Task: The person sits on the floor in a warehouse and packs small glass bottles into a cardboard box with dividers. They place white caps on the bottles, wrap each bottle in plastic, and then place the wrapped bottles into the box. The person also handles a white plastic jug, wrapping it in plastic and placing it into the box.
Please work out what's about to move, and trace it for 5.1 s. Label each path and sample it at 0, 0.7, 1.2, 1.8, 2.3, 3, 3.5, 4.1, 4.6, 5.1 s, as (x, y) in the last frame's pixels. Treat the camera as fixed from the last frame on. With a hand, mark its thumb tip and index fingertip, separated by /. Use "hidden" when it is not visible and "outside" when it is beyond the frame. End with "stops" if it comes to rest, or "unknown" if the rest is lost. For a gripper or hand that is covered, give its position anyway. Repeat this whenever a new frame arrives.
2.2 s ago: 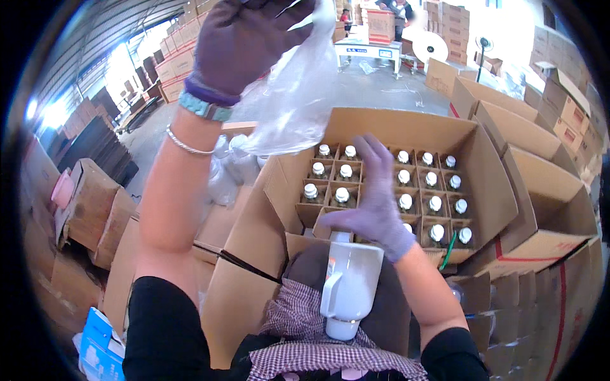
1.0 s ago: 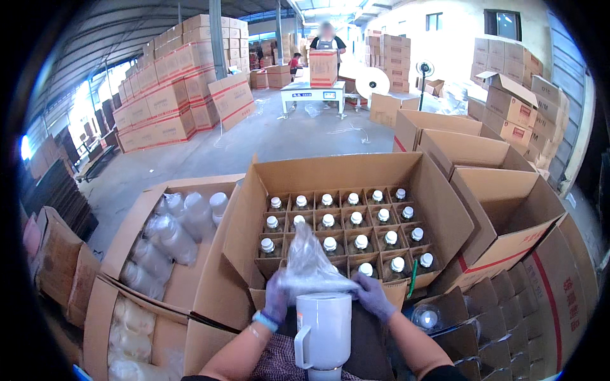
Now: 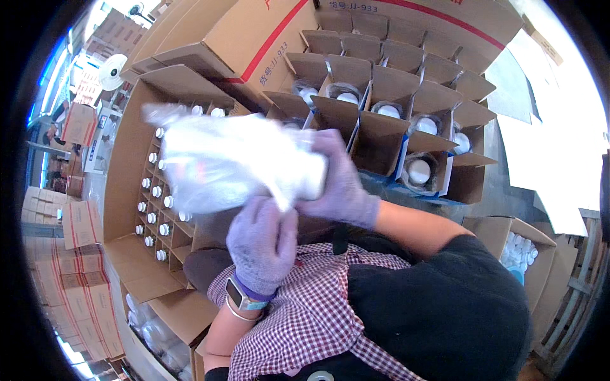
white thermos jug: (238, 167) hidden hidden (319, 146) stops
clear plastic bag: (224, 162) hidden hidden (321, 141) stops
white thermos jug: (131, 288) (131, 288) (149, 285) (160, 319) (218, 275) (173, 305) (198, 282) (218, 149) (224, 147) (230, 245)
clear plastic bag: (131, 287) (131, 287) (149, 284) (153, 309) hidden hidden hidden hidden hidden hidden
white cup lid: (128, 281) (128, 281) (134, 284) (140, 299) (246, 238) (193, 190) stops
silvery glass bottle with white cap: (189, 220) (189, 220) (189, 220) (189, 220) (189, 220) (189, 220) (189, 220) (189, 220) (163, 231) (215, 327)
left hand: (291, 216)/(278, 205) (157, 326)/(156, 327) (144, 277)/(133, 286) (177, 304)/(136, 283) (212, 310)/(197, 304) (168, 351)/(164, 335) (173, 324)/(172, 306) (175, 198)/(161, 194) (169, 240)/(150, 235) (226, 319)/(186, 309)
right hand: (290, 195)/(306, 142) (307, 133)/(308, 118) (251, 162)/(250, 150) (175, 316)/(120, 255) (237, 224)/(236, 230) (175, 236)/(171, 224) (209, 268)/(184, 221) (239, 154)/(231, 113) (236, 115)/(236, 91) (176, 215)/(170, 212)

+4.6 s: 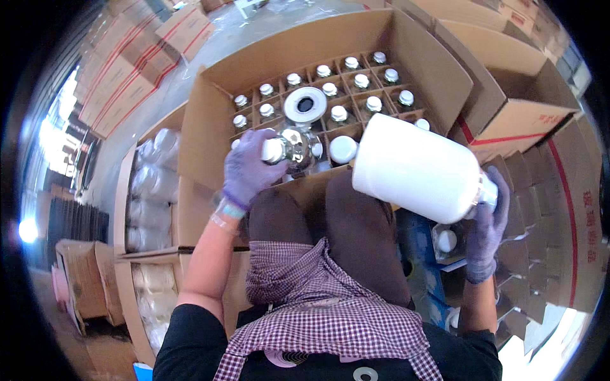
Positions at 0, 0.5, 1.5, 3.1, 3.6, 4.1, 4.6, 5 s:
white thermos jug: (419, 170) (316, 245) (249, 286) (247, 259) (220, 217) (246, 234) (225, 225) (242, 215)
white cup lid: (343, 150) (343, 150) (343, 150) (343, 150) (342, 139) (327, 221) stops
silvery glass bottle with white cap: (292, 150) (251, 289) (295, 278) (261, 250) (238, 174) hidden hidden hidden
left hand: (286, 162)/(274, 134) (273, 299)/(239, 246) (231, 263)/(243, 225) (211, 260)/(235, 241) (194, 251)/(216, 225) (236, 279)/(228, 257) (187, 257)/(185, 233) (197, 241)/(199, 216)
right hand: (481, 201)/(490, 174) (362, 196)/(349, 175) (266, 339)/(263, 261) (258, 274)/(227, 217) (342, 150)/(346, 118) (330, 191)/(315, 199) (319, 252)/(334, 186) (325, 214)/(319, 192)

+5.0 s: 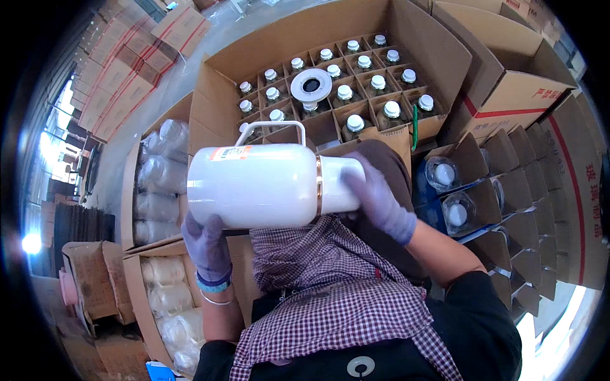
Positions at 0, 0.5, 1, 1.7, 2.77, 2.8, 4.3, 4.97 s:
white thermos jug: (255, 186) (256, 184) (302, 194) (308, 200) (308, 200) (308, 200) (310, 216) (327, 245)
white cup lid: (341, 185) (338, 187) (332, 213) (323, 250) (323, 250) (323, 250) hidden hidden
white round base with black center: (311, 86) (311, 86) (310, 83) (254, 122) (284, 115) (277, 116) (299, 180) (321, 217)
left hand: (209, 219)/(210, 196) (218, 219)/(212, 200) (337, 203)/(320, 189) (236, 137)/(269, 120) (304, 156)/(283, 104) (298, 156)/(281, 108) (273, 183)/(275, 175) (300, 231)/(294, 207)
right hand: (339, 182)/(331, 163) (342, 184)/(327, 192) (312, 103)/(309, 89) (271, 131)/(253, 89) (291, 136)/(289, 99) (288, 132)/(289, 93) (332, 172)/(315, 163) (318, 247)/(289, 207)

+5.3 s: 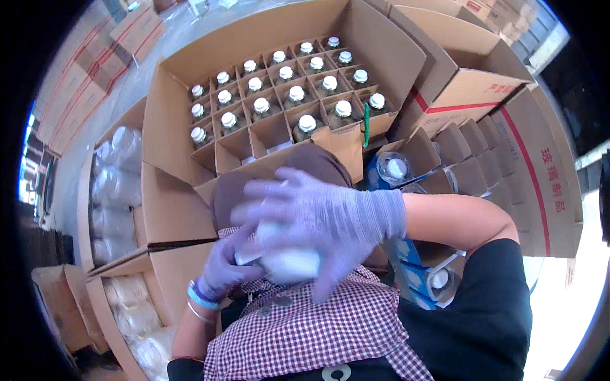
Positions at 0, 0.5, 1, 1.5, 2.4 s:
white thermos jug: (289, 257) (296, 216) (284, 208) (303, 252) (273, 200)
white round base with black center: (283, 236) (302, 185) (283, 173) (311, 246) (263, 160)
green-handled tool: (366, 125) (366, 125) (387, 112) (304, 194) (366, 110)
left hand: (272, 273)/(264, 220) (278, 244)/(265, 201) (257, 227)/(264, 198) (261, 247)/(286, 217) (237, 210)/(219, 183)
right hand: (299, 276)/(247, 226) (292, 176)/(283, 133) (376, 104)/(380, 107) (356, 233)/(340, 240) (368, 111)/(376, 104)

